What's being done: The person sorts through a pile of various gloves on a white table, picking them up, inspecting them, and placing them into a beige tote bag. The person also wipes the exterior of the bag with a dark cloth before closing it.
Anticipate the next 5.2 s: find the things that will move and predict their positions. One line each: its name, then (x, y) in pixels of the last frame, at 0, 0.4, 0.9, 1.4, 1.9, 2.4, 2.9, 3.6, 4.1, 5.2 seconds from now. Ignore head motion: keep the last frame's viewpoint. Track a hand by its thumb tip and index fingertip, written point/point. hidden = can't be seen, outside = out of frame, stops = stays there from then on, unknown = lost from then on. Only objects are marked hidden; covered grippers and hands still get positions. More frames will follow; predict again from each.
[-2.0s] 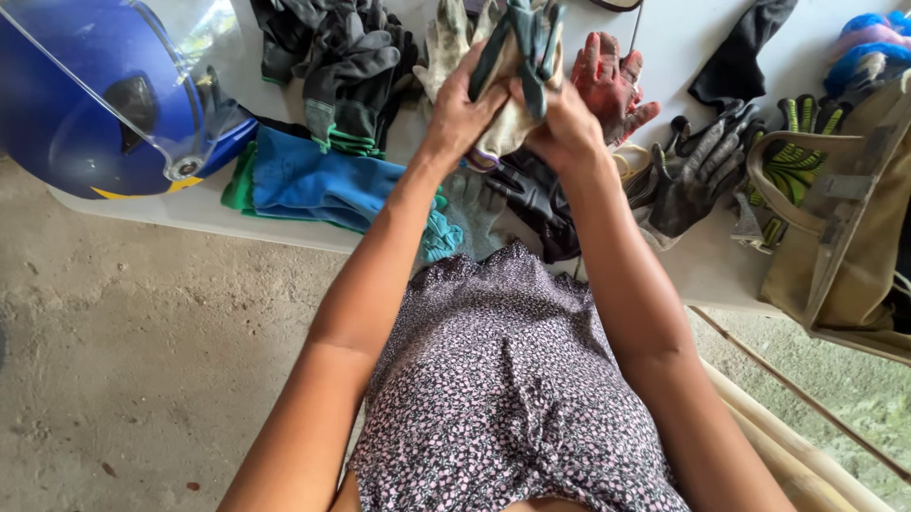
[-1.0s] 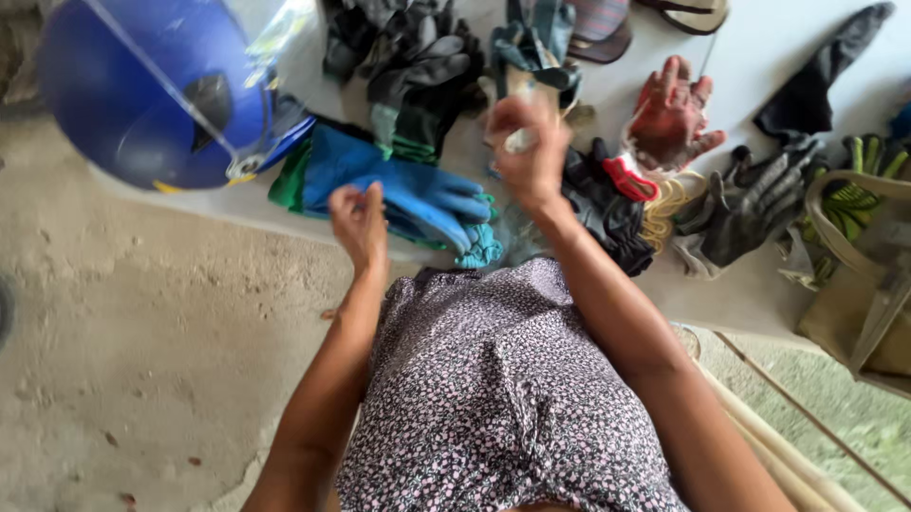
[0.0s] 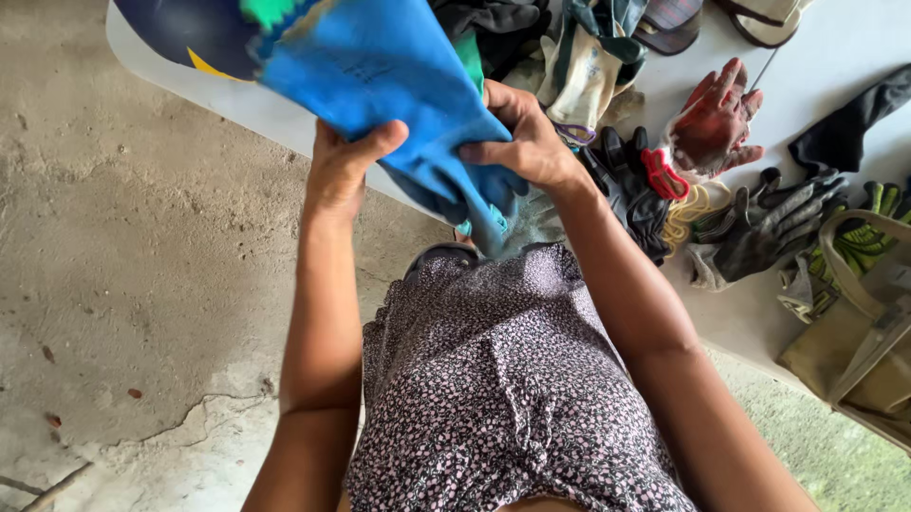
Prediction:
blue and green rubber gloves: (391, 100) (333, 146) (422, 137) (483, 99) (513, 69) stops
black leather glove: (629, 192) (629, 192) (629, 192) (615, 165) (637, 124) (388, 95) (337, 189) (279, 264) (536, 55) (709, 112)
black leather glove: hidden hidden hidden hidden (626, 139) (412, 87) (371, 157) (389, 44) (592, 79) (678, 132)
left hand: (397, 132)/(373, 79) (325, 141)/(315, 95) (405, 139)/(404, 82) (474, 107)/(437, 53) (611, 187)/(606, 145) (439, 175)/(378, 121) (382, 213)/(355, 185) (320, 269)/(280, 260) (532, 118)/(521, 45) (634, 135)/(646, 86)
right hand: (462, 154)/(460, 124) (479, 216)/(483, 174) (511, 137)/(495, 114) (595, 229)/(624, 189) (591, 208)/(616, 172) (429, 158)/(429, 127) (393, 186)/(383, 159) (401, 90)/(378, 41) (606, 137)/(606, 83) (652, 155)/(686, 132)

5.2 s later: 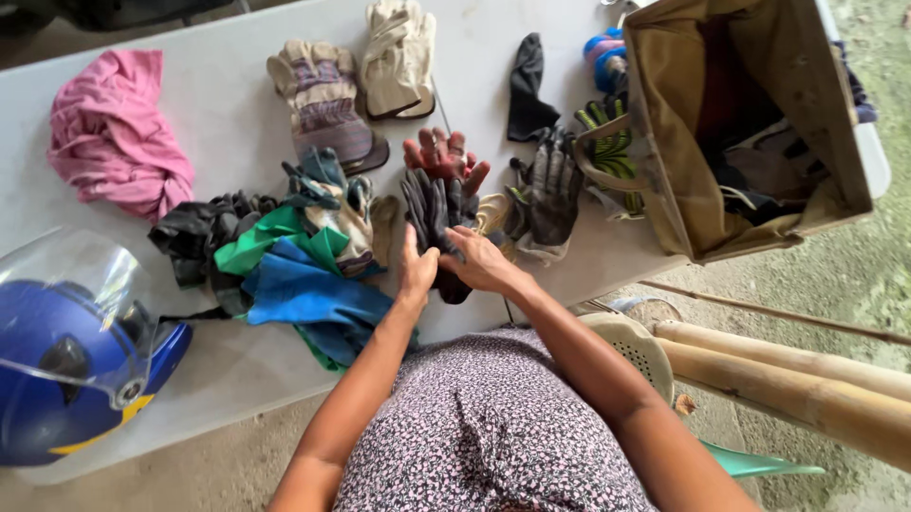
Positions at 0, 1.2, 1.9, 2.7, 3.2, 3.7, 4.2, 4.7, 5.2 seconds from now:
black leather glove: (430, 220) (417, 234) (426, 239) (418, 230) (421, 208) stops
black leather glove: (450, 225) (431, 242) (407, 247) (406, 250) hidden hidden hidden hidden hidden
green ribbed work glove: (548, 196) (548, 196) (548, 196) (574, 183) (496, 204) (482, 208) (472, 215) (476, 198) (476, 217)
green ribbed work glove: (609, 149) (609, 149) (609, 149) (609, 149) (609, 149) (609, 149) (592, 192) (569, 116) (552, 120)
left hand: (433, 246)/(409, 216) (424, 263)/(378, 245) (395, 250)/(401, 254) (414, 262)/(414, 249) (490, 220)/(489, 207) (470, 225)/(470, 207) (464, 244)/(472, 224) (490, 253)/(480, 210) (489, 268)/(482, 227)
right hand: (442, 258)/(448, 226) (492, 254)/(487, 247) (453, 258)/(458, 249) (582, 210)/(587, 187) (522, 235)/(518, 205) (597, 211)/(607, 184) (609, 218)/(594, 203) (584, 158)/(572, 151) (557, 169)/(554, 147)

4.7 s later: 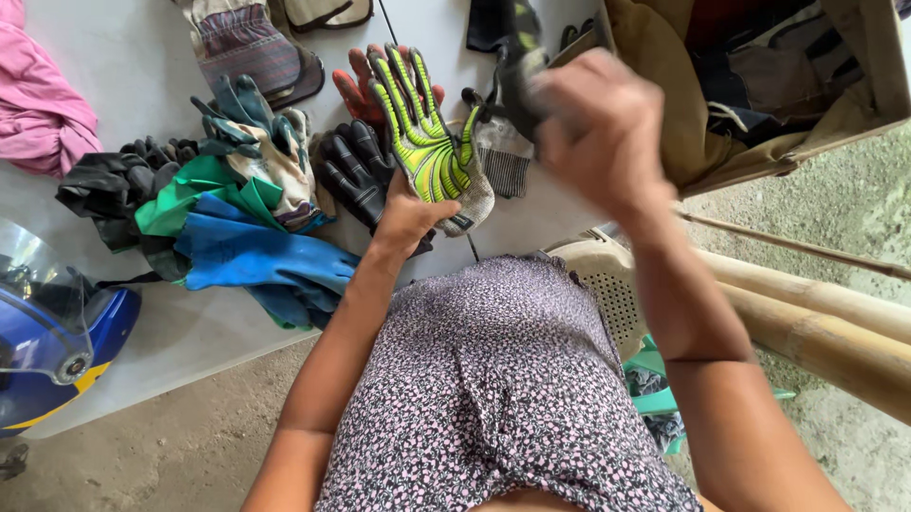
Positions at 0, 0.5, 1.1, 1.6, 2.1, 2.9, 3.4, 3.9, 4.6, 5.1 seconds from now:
green ribbed work glove: (431, 145) (434, 169) (419, 159) (412, 151) (405, 163) (415, 152) (417, 154) (431, 153) (406, 158) (412, 156)
green ribbed work glove: (524, 71) (501, 75) (456, 143) (436, 149) (429, 161) (436, 150) (446, 170) (440, 158) (414, 160) (419, 158)
green ribbed work glove: hidden hidden (575, 119) (575, 119) (572, 159) (525, 94) (498, 146) (458, 157) (426, 154) (430, 157)
green ribbed work glove: hidden hidden hidden hidden hidden hidden (571, 151) (571, 151) (571, 151) (587, 131)
left hand: (458, 205)/(442, 152) (457, 224)/(447, 172) (454, 221)/(462, 166) (429, 175)/(429, 149) (416, 180)/(420, 157) (418, 159)/(440, 147) (433, 172)/(449, 162) (398, 160)/(444, 147) (396, 170)/(413, 160) (408, 171)/(421, 163)
right hand: (558, 106)/(542, 98) (524, 119)/(519, 91) (469, 225)/(452, 206) (578, 167)/(566, 131) (591, 157)/(592, 152) (577, 152)/(562, 150) (533, 173)/(525, 133) (479, 213)/(485, 161) (525, 199)/(539, 150) (609, 91)/(615, 97)

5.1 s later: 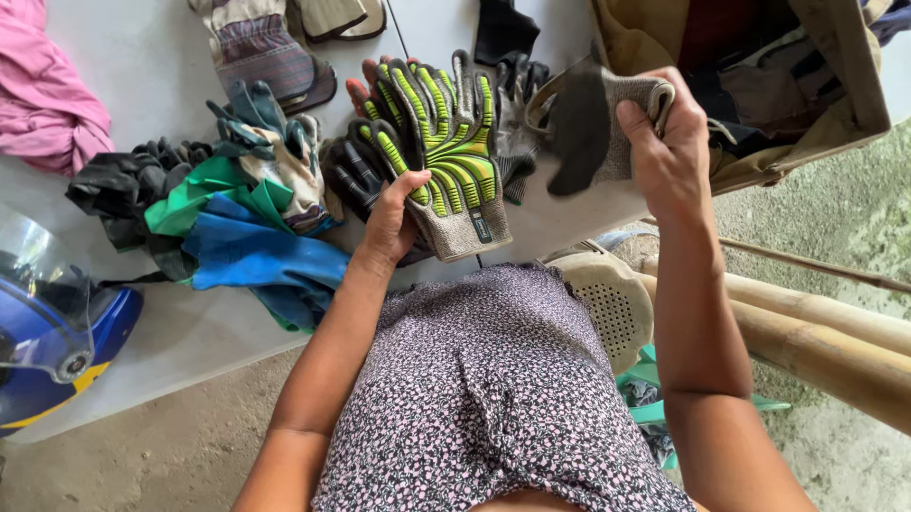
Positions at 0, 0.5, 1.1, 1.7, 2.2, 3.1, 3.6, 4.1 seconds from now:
green ribbed work glove: (427, 156) (439, 148) (473, 156) (490, 164) (669, 100) (705, 67) (696, 64) hidden
green ribbed work glove: (434, 156) (446, 147) (480, 156) (498, 165) (676, 102) (711, 66) (700, 62) hidden
green ribbed work glove: (446, 154) (449, 149) (487, 158) (523, 155) (744, 60) (752, 40) (743, 35) hidden
green ribbed work glove: (598, 125) (454, 144) (495, 157) (519, 166) (722, 85) (740, 48) (727, 50) (693, 59)
beige tote bag: (747, 78) (747, 78) (747, 78) (747, 78) (747, 78) (789, 62) (759, 74) (764, 60)
left hand: (422, 174)/(434, 167) (415, 167)/(440, 160) (472, 183)/(479, 159) (491, 171)/(478, 130) (536, 31)/(542, 23) (710, 26)/outside (675, 40)/outside (683, 37)/outside
right hand: (618, 97)/(623, 104) (464, 286)/(452, 240) (529, 158)/(573, 112) (515, 212)/(521, 155) (691, 112)/(695, 80) (708, 70)/(699, 60) (719, 51)/(718, 59) (659, 93)/(709, 24)

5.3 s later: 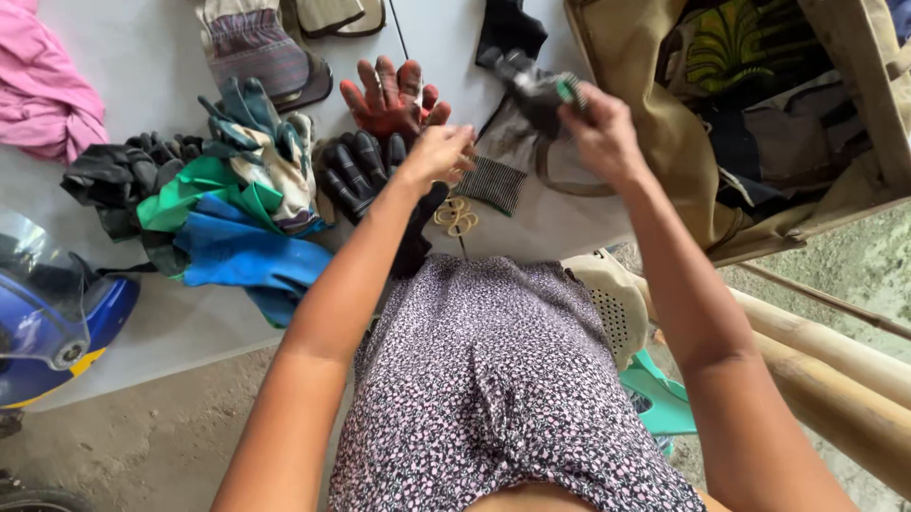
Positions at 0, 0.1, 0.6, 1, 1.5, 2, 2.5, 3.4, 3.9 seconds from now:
black leather glove: (363, 178) (363, 178) (363, 178) (362, 195) (394, 238) (349, 253) (300, 294) (290, 271) (298, 286)
black leather glove: hidden hidden hidden hidden (438, 217) (417, 219) hidden hidden hidden
grey glove with black fingers: (534, 88) (542, 85) (519, 131) (543, 139) (543, 148) (492, 156) (379, 247) (344, 247) (309, 290)
grey glove with black fingers: (501, 145) (501, 145) (511, 149) (542, 147) (548, 153) (514, 150) (407, 229) (391, 222) hidden
left hand: (469, 132)/(474, 142) (470, 140)/(477, 149) (493, 181)/(475, 149) (415, 204)/(411, 192) (420, 221)/(423, 212) (417, 237)/(392, 212) (413, 248)/(398, 220) (347, 232)/(323, 224) (332, 226)/(341, 218)
right hand: (557, 109)/(549, 93) (572, 107)/(571, 90) (523, 181)/(543, 167) (555, 163)/(555, 156) (558, 165)/(564, 152) (533, 166)/(533, 129) (430, 248)/(426, 205) (420, 239)/(424, 204) (319, 190)/(347, 172)

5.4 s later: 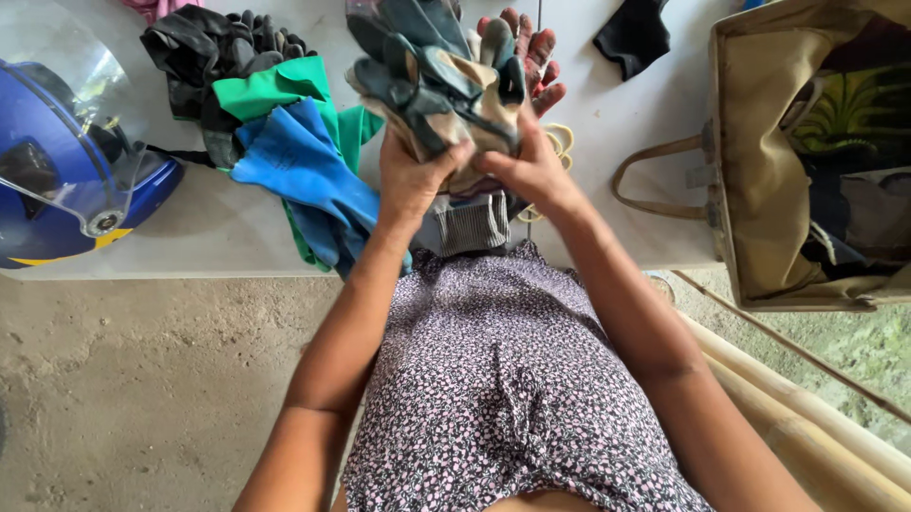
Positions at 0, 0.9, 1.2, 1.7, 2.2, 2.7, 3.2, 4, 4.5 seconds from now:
bundle of beige and teal work gloves: (441, 100) (409, 137) (390, 130) (342, 176) (345, 166) (354, 154) (410, 96) (359, 131) (345, 136)
black leather glove: (509, 192) (509, 192) (509, 192) (512, 194) (513, 196) (514, 197) (579, 231) (575, 197) (575, 197)
grey glove with black fingers: (473, 213) (473, 213) (473, 213) (463, 164) (453, 167) (565, 137) (616, 143) (624, 124) (624, 124)
grey glove with black fingers: hidden hidden hidden (459, 169) (449, 172) (554, 142) (609, 149) hidden hidden
red coated work glove: (527, 60) (527, 60) (527, 60) (527, 60) (527, 60) (527, 60) (527, 60) (527, 60) (487, 84)
left hand: (464, 147)/(434, 108) (418, 165)/(401, 131) (353, 165)/(380, 148) (315, 185)/(325, 160) (317, 180)/(330, 156) (337, 167)/(348, 144) (364, 114)/(364, 100) (338, 160)/(368, 128) (322, 159)/(346, 136)
right hand: (480, 156)/(494, 96) (453, 74)/(438, 72) (399, 230)/(380, 217) (470, 181)/(516, 145) (467, 190)/(494, 155) (578, 163)/(551, 149) (634, 153)/(609, 151) (561, 102)/(587, 78) (508, 82)/(502, 70)

